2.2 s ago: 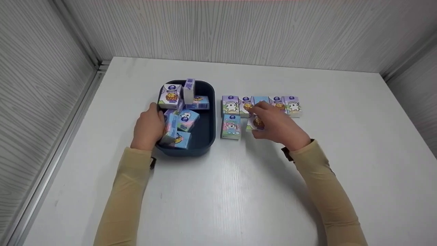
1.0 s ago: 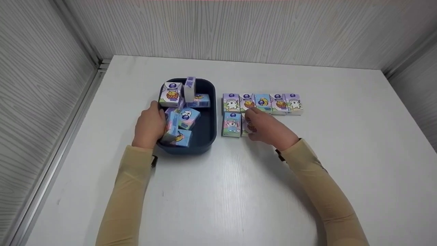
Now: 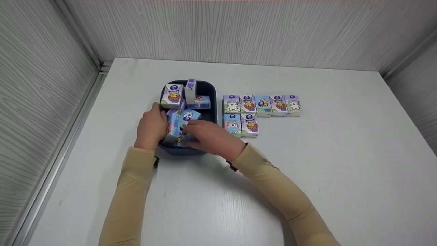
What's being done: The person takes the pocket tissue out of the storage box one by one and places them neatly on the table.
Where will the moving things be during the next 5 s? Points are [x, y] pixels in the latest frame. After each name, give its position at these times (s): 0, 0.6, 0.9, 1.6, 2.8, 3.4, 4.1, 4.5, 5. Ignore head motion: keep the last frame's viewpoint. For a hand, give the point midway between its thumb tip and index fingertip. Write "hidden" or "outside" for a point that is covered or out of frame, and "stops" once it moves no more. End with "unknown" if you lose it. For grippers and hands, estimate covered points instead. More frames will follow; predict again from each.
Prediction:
blue tissue pack with yellow cartoon: [182, 141] [184, 140] [192, 139] [189, 139] [208, 120] [236, 116] [273, 125] [269, 127] [267, 128]
right hand: [183, 138] [185, 135] [193, 129] [187, 136] [200, 116] [227, 114] [266, 123] [262, 124] [259, 125]

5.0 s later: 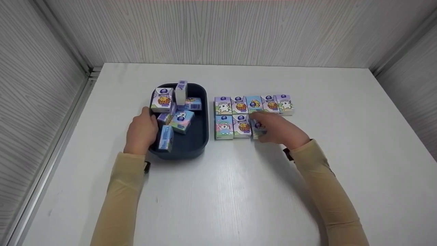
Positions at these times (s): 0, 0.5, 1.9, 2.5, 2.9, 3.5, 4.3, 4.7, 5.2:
blue tissue pack with orange cartoon: [166, 138] [166, 138] [164, 137] [169, 141] [168, 137] [175, 130] [226, 115] [263, 111] [277, 124]
right hand: [250, 126] [253, 124] [162, 140] [169, 137] [170, 133] [174, 128] [229, 116] [263, 112] [276, 124]

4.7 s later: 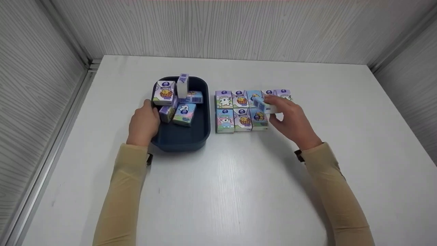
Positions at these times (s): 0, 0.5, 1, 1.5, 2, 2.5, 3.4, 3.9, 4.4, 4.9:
blue tissue pack with orange cartoon: [264, 105] [277, 118] stops
purple tissue pack with orange cartoon: [183, 85] [183, 85] [183, 85] [183, 85] [183, 85] [182, 88] [187, 87] [188, 93] [191, 93] [196, 93]
right hand: [264, 106] [276, 119] [273, 125] [261, 116] [210, 88] [181, 86] [186, 90] [184, 92] [186, 91] [197, 91]

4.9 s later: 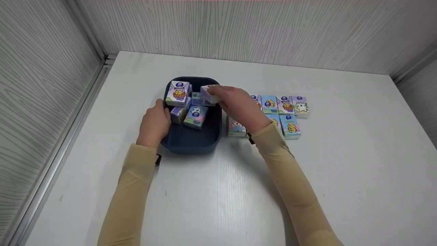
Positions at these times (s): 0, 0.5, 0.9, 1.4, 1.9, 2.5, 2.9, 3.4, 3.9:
purple tissue pack with orange cartoon: [210, 95] [249, 100] [288, 106] [309, 131] [307, 129] stops
right hand: [211, 93] [250, 102] [289, 109] [310, 134] [306, 136] [304, 136] [295, 127] [231, 108] [195, 91]

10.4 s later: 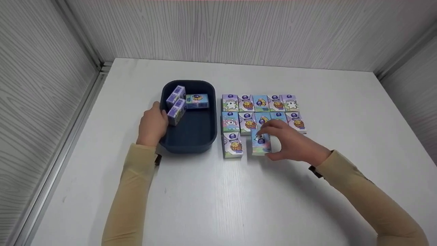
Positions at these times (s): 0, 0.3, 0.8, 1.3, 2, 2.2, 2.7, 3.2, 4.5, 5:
blue tissue pack with white cartoon: [261, 142] [256, 150] [253, 147] stops
purple tissue pack with orange cartoon: [176, 112] [176, 112] [176, 112] [176, 112] [176, 112] [176, 112] [175, 113] [183, 119] [269, 127] [273, 149]
right hand: [258, 144] [254, 151] [252, 149] [249, 149] [200, 110] [182, 106] [168, 109] [179, 115] [268, 127] [272, 147]

